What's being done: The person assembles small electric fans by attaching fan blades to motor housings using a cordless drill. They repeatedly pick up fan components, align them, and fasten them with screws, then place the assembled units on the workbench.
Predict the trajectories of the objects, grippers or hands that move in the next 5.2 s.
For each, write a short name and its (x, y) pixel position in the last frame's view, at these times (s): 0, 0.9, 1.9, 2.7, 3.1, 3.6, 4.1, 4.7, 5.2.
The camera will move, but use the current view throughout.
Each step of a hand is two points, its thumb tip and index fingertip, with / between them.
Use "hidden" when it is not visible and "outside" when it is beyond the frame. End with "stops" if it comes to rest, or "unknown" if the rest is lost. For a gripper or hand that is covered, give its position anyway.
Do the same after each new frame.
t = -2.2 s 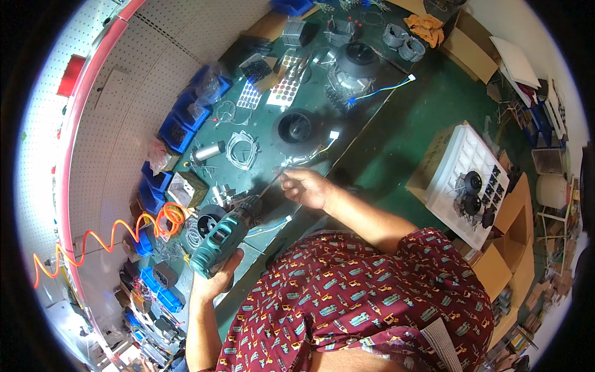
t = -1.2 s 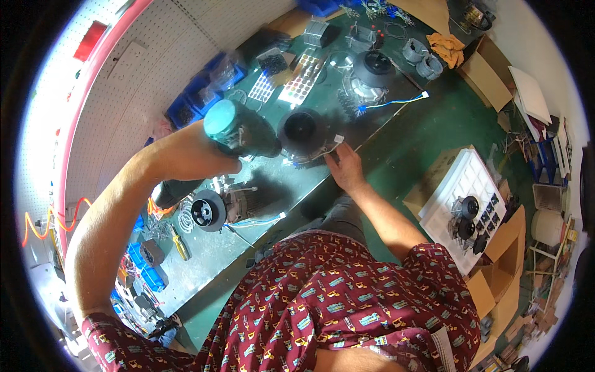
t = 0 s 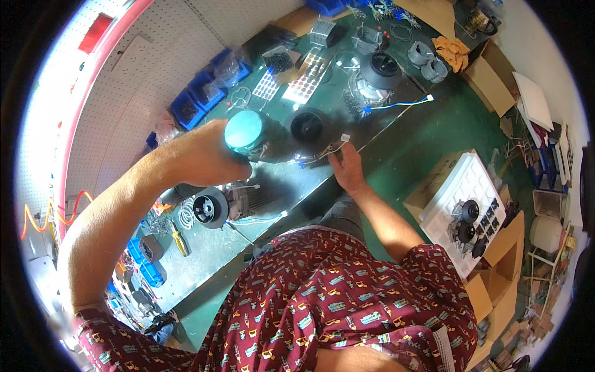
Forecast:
teal cordless drill: (254, 137) (264, 125) (199, 208) (211, 208) (197, 202) (229, 197) (231, 192) (240, 127) (272, 136)
black fan motor assembly: (312, 133) (315, 133) (306, 131) (306, 131) (306, 131) (306, 131) (306, 131) (306, 131) (299, 130)
small black screw: hidden hidden hidden hidden (298, 58) (343, 131) (350, 127) (326, 135) hidden
left hand: (242, 173)/(254, 141) (263, 169)/(257, 157) (223, 227)/(213, 215) (235, 220)/(226, 212) (224, 220)/(218, 202) (248, 219)/(245, 208) (255, 219)/(249, 201) (249, 167)/(247, 145) (279, 168)/(279, 139)
right hand: (330, 156)/(334, 146) (330, 154)/(333, 146) (293, 110)/(291, 106) (260, 102)/(261, 101) (301, 67)/(298, 57) (349, 138)/(344, 131) (358, 130)/(351, 124) (333, 142)/(326, 134) (324, 160)/(320, 149)

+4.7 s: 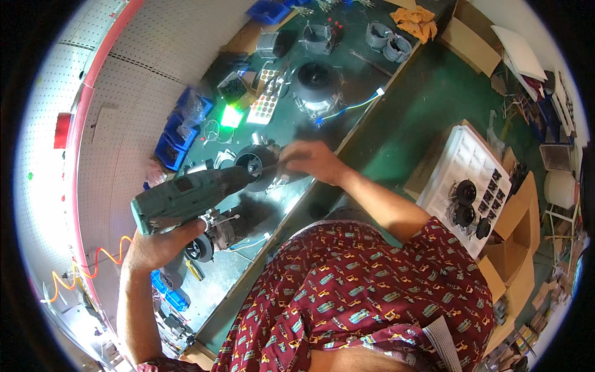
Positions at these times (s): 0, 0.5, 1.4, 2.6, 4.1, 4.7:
teal cordless drill: (186, 197) (212, 197) (215, 196) (206, 231) (224, 290) (205, 286)
black fan motor assembly: (259, 165) (255, 164) (256, 164) (236, 187) (251, 193) (251, 193)
left hand: (201, 228)/(197, 209) (224, 223)/(221, 196) (223, 223)/(217, 196) (216, 254)/(214, 236) (232, 303)/(218, 280) (214, 295)/(197, 277)
right hand: (289, 168)/(282, 160) (291, 181)/(285, 171) (269, 174)/(280, 141) (261, 191)/(258, 168) (243, 76)/(239, 73) (168, 149)/(167, 145)

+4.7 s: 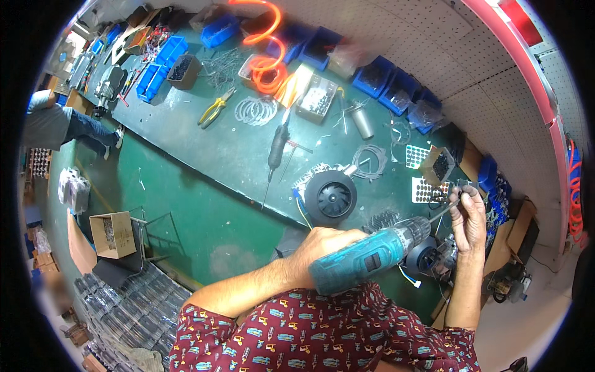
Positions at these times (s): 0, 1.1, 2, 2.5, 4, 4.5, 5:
teal cordless drill: (367, 258) (333, 237) (396, 221) (419, 199) (435, 228) (463, 220) (455, 217)
small black screw: (458, 197) (465, 217) (478, 228) (415, 221) hidden hidden hidden
left hand: (360, 270)/(370, 241) (338, 268)/(352, 248) (394, 259)/(392, 236) (407, 231)/(417, 215) (430, 247)/(434, 230) (451, 243)/(459, 227) (446, 242)/(449, 224)
right hand: (466, 196)/(465, 188) (475, 221)/(470, 212) (484, 232)/(480, 227) (423, 219)/(414, 215) (395, 211)/(391, 208) (409, 210)/(404, 204) (475, 256)/(475, 253)

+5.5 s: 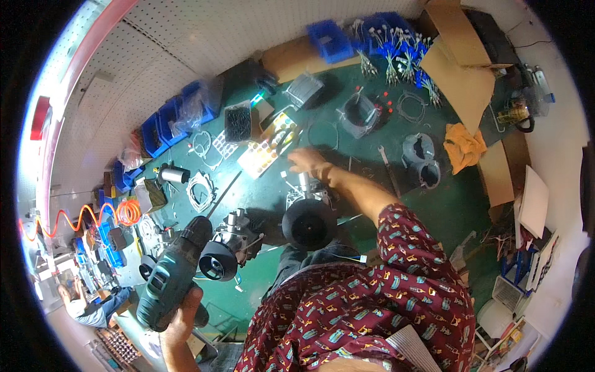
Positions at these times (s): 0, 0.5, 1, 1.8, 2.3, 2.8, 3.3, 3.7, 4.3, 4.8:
teal cordless drill: (173, 275) (201, 268) (225, 242) (242, 173) (259, 172) (260, 192) (265, 195) (269, 194) (276, 190) (281, 198)
small black screw: hidden (321, 163) (339, 167) (322, 177) hidden hidden hidden hidden hidden hidden
left hand: (197, 290)/(188, 278) (226, 283)/(218, 267) (253, 266)/(242, 247) (254, 215)/(248, 189) (267, 213)/(264, 183) (264, 230)/(251, 188) (263, 230)/(249, 189) (273, 228)/(254, 188) (281, 224)/(266, 191) (292, 236)/(287, 202)
right hand: (293, 167)/(293, 161) (325, 151)/(322, 149) (350, 168)/(346, 161) (328, 182)/(319, 177) (314, 193)/(313, 178) (308, 198)/(308, 178) (310, 198)/(309, 178) (307, 199)/(307, 181) (308, 196)/(307, 178) (310, 200)/(310, 182)

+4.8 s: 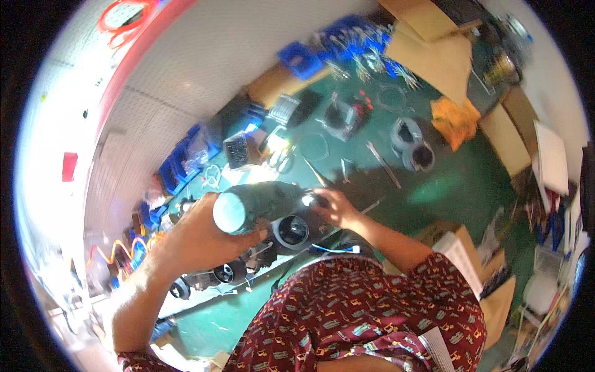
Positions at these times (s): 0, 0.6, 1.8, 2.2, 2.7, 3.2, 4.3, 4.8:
teal cordless drill: (254, 206) (183, 314) (205, 305) (226, 315) (244, 316) (247, 314) (225, 259) (230, 237)
black fan motor assembly: (299, 224) (306, 210) stops
small black screw: hidden hidden hidden (338, 222) (303, 242) (305, 239) (290, 217) hidden
left hand: (265, 234)/(262, 209) (204, 315)/(194, 301) (228, 308)/(218, 296) (247, 325)/(237, 312) (262, 325)/(254, 312) (264, 323)/(257, 312) (240, 285)/(237, 262) (239, 271)/(238, 237)
right hand: (312, 208)/(309, 192) (255, 156)/(252, 157) (277, 130)/(270, 128) (348, 226)/(340, 217) (312, 242)/(309, 238) (312, 234)/(309, 233) (304, 213)/(295, 215) (301, 212)/(293, 217)

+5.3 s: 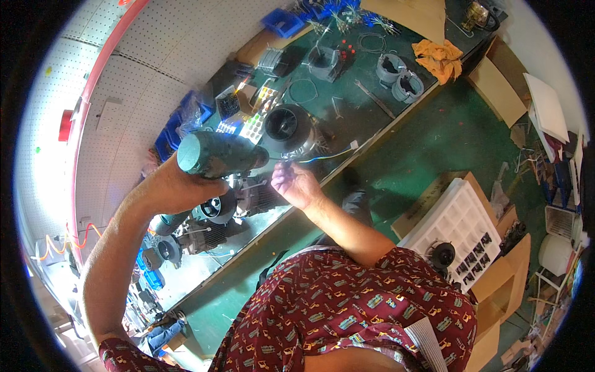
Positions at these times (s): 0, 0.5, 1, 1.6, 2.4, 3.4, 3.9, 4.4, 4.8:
teal cordless drill: (216, 154) (219, 155) (219, 154) (222, 148) (223, 143) (205, 154) (191, 171) (203, 219) (212, 218)
black fan motor assembly: (291, 131) (291, 131) (291, 131) (289, 131) (290, 132) (278, 138) (277, 145) stops
left hand: (224, 190)/(224, 159) (227, 193)/(229, 160) (232, 188)/(231, 161) (231, 187)/(232, 155) (231, 179)/(232, 158) (225, 188)/(222, 180) (206, 202)/(207, 182) (223, 244)/(221, 220) (235, 236)/(232, 215)
right hand: (292, 159)/(284, 162) (291, 160)/(286, 163) (290, 161)/(283, 165) (321, 147)/(322, 138) (321, 144)/(323, 137) (312, 156)/(315, 145) (325, 146)/(320, 140) (319, 151)/(318, 144) (319, 145)/(319, 143)

